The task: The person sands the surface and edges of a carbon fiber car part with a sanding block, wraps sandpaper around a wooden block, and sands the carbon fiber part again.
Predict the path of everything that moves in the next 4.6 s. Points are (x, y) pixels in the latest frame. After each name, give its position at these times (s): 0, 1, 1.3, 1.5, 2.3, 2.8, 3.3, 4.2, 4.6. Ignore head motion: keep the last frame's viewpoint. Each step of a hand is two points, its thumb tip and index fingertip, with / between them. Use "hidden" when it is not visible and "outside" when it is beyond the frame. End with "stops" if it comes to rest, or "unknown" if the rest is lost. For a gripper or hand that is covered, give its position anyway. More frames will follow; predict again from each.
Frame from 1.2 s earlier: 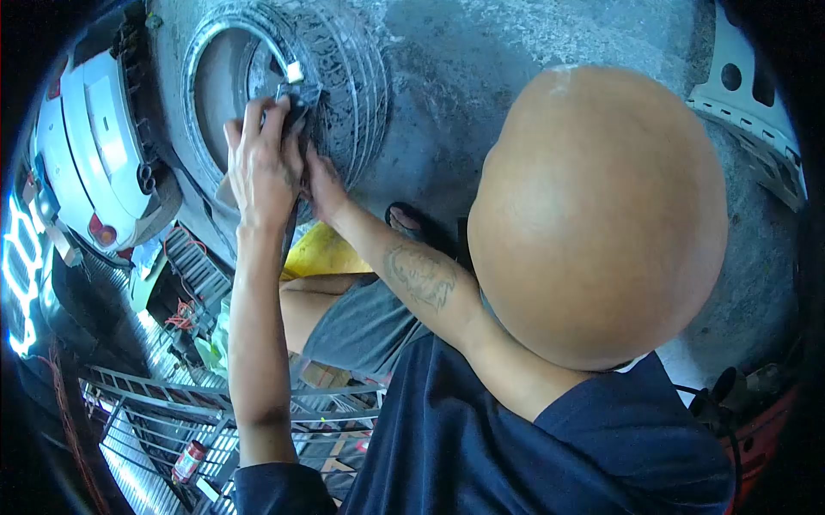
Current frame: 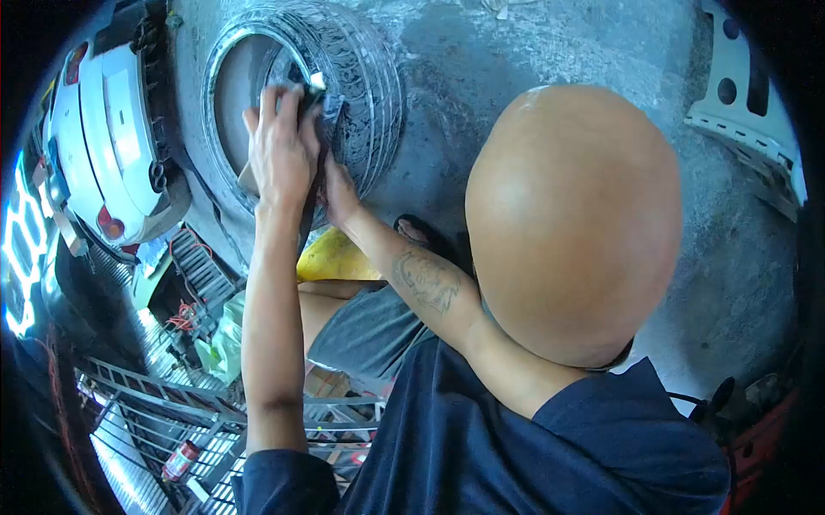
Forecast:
black sanding block with sandpaper: (299, 106) (236, 305) (233, 334) (232, 217) (294, 154) (297, 142) (296, 147) (301, 140) (309, 124)
long carbon fiber car part: (317, 167) (314, 190) (311, 193) (311, 193) (310, 185) stops
left hand: (301, 125)/(294, 101) (301, 313)/(300, 310) (243, 324)/(235, 322) (238, 225)/(222, 212) (293, 162)/(298, 130) (298, 158)/(297, 129) (294, 159)/(296, 128) (302, 147)/(302, 119) (305, 150)/(306, 121)
right hand: (332, 154)/(309, 155) (334, 137)/(298, 162) (335, 139)/(301, 157) (334, 144)/(302, 153) (328, 147)/(304, 157) (327, 147)/(307, 163) (324, 158)/(307, 173) (327, 153)/(309, 165) (329, 152)/(311, 165)

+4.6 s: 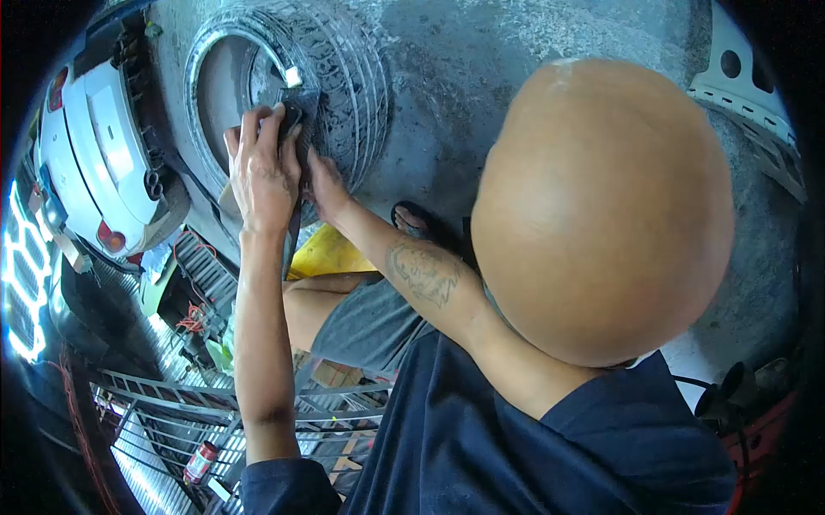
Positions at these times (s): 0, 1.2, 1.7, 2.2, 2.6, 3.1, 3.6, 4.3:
black sanding block with sandpaper: (285, 124) (290, 166) (281, 164) (286, 156) (288, 136) (246, 146) (290, 149) (282, 119)
left hand: (283, 151)/(281, 120) (290, 181)/(286, 147) (290, 168)/(278, 144) (286, 171)/(281, 139) (290, 154)/(285, 120) (263, 144)/(247, 127) (289, 157)/(284, 124) (284, 139)/(275, 107)

